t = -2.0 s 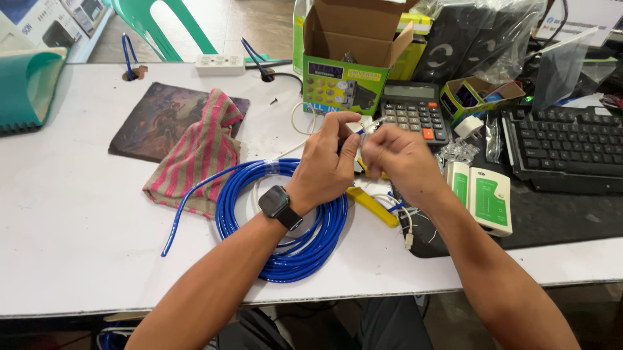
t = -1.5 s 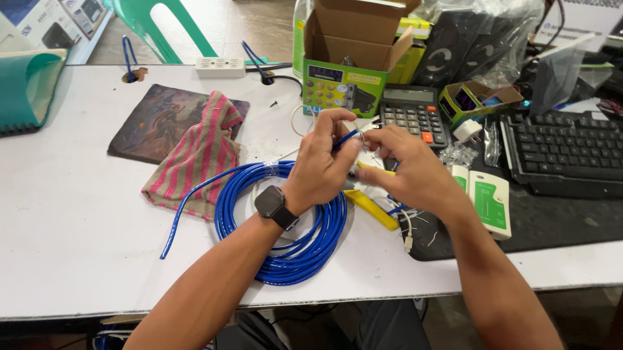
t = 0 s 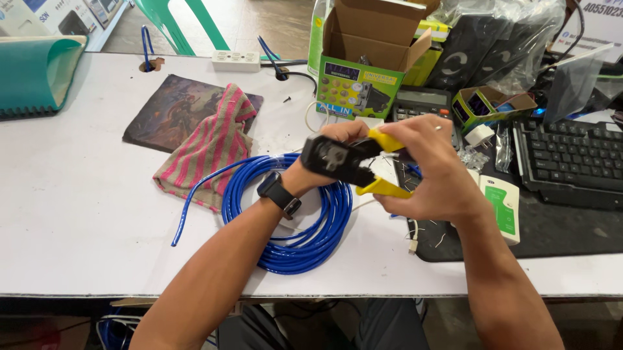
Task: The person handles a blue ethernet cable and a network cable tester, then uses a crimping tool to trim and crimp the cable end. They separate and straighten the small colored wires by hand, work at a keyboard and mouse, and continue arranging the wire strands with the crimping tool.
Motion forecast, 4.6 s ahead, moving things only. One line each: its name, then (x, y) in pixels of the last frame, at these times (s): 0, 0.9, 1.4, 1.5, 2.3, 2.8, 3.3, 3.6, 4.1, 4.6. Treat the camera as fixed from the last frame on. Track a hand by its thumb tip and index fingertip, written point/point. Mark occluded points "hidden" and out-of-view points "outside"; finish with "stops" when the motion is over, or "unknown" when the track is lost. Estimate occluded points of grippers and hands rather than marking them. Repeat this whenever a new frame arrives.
yellow-handled crimping tool: (362, 163) (362, 156) (361, 156) (361, 156) (401, 116) (367, 162) (360, 190) stops
left hand: (373, 167)/(369, 150) (365, 156)/(365, 145) (365, 156)/(366, 147) (365, 155)/(365, 147) (359, 131)/(357, 129) (342, 116)/(342, 121) (355, 126)/(353, 134) (358, 128)/(355, 137) (370, 145)/(361, 149) (376, 154)/(365, 157)
right hand: (380, 193)/(382, 130) (384, 184)/(382, 128) (381, 184)/(380, 130) (381, 182)/(380, 130) (394, 150)/(408, 118) (369, 172)/(380, 166) (396, 173)/(380, 168) (387, 190)/(379, 176) (407, 187)/(408, 185) (410, 209)/(401, 200)

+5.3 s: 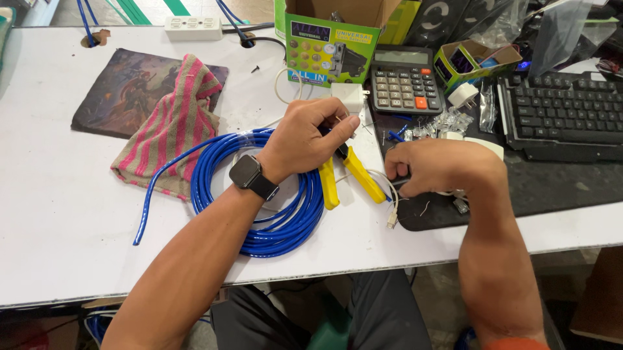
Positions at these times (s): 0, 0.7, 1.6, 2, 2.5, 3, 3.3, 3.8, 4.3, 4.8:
right hand: (400, 197)/(391, 177) (387, 210)/(382, 191) (401, 205)/(406, 199) (412, 186)/(412, 180) (387, 189)/(383, 184) (379, 177)/(380, 175) (374, 174)/(377, 173) (417, 171)/(416, 146) (408, 166)/(420, 132) (413, 174)/(418, 146)

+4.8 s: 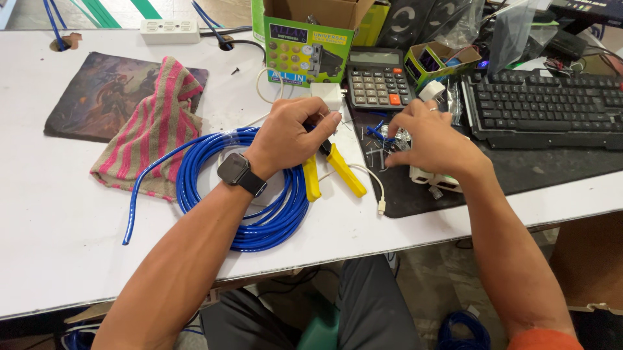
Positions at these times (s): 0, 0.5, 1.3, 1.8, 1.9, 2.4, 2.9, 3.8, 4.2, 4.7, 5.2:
short blue cable jacket piece: (376, 133) (372, 129) (336, 132) (334, 133) (334, 133) (334, 133) (332, 133) (332, 135) hidden hidden hidden
left hand: (337, 118)/(327, 124) (338, 118)/(325, 124) (337, 117)/(324, 123) (337, 116)/(324, 123) (335, 115)/(323, 123) (336, 116)/(324, 123) (326, 99)/(320, 117) (304, 90)/(311, 100) (301, 83)/(303, 89) (311, 97)/(314, 104) (320, 115)/(325, 91)
right hand: (391, 168)/(394, 141) (385, 121)/(373, 120) (346, 132)/(345, 123) (384, 133)/(380, 121) (367, 125)/(363, 120) (351, 134)/(352, 131) (346, 144)/(342, 137) (339, 134)/(341, 133) (350, 110)/(348, 108) (343, 92)/(334, 99) (342, 99)/(337, 116)

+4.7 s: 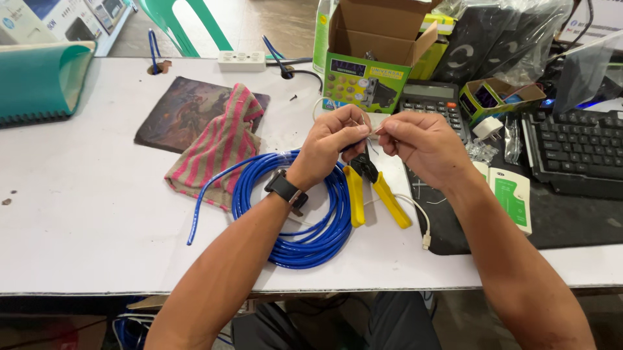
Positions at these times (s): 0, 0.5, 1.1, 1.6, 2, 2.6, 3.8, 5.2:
coiled blue ethernet cable: (292, 209) (286, 210) (285, 214) (285, 215) (284, 215) (284, 214) (284, 213) (271, 194)
left hand: (363, 127)/(365, 133) (370, 144)/(376, 121) (372, 142)/(374, 127) (365, 129)/(364, 120) (372, 141)/(370, 125) (365, 132)/(364, 120) (386, 153)/(374, 143) (596, 234)/(610, 203)
right hand: (395, 123)/(385, 129) (392, 129)/(386, 145) (391, 137)/(383, 138) (396, 126)/(379, 128) (394, 134)/(388, 144) (383, 141)/(378, 138) (386, 129)/(382, 130) outside

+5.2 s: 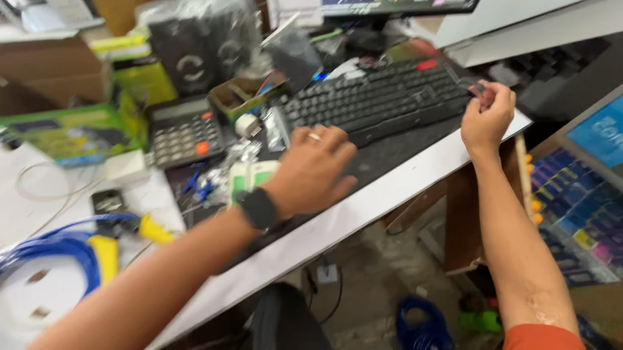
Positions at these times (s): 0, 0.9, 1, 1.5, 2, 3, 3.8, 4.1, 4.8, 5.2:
left hand: (349, 184)/(348, 155) (415, 147)/(401, 124) stops

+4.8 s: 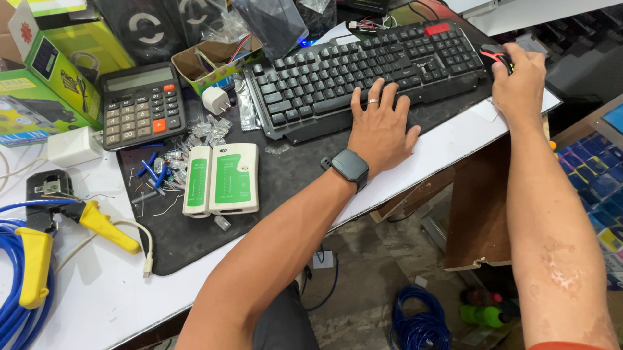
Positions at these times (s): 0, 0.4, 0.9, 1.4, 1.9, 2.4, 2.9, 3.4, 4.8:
right hand: (494, 58)/(503, 34) (496, 58)/(503, 37) (494, 63)/(498, 41) (493, 65)/(498, 41) (492, 60)/(498, 37) (488, 59)/(496, 38) (495, 59)/(502, 37) (494, 62)/(497, 45) (494, 61)/(494, 48)

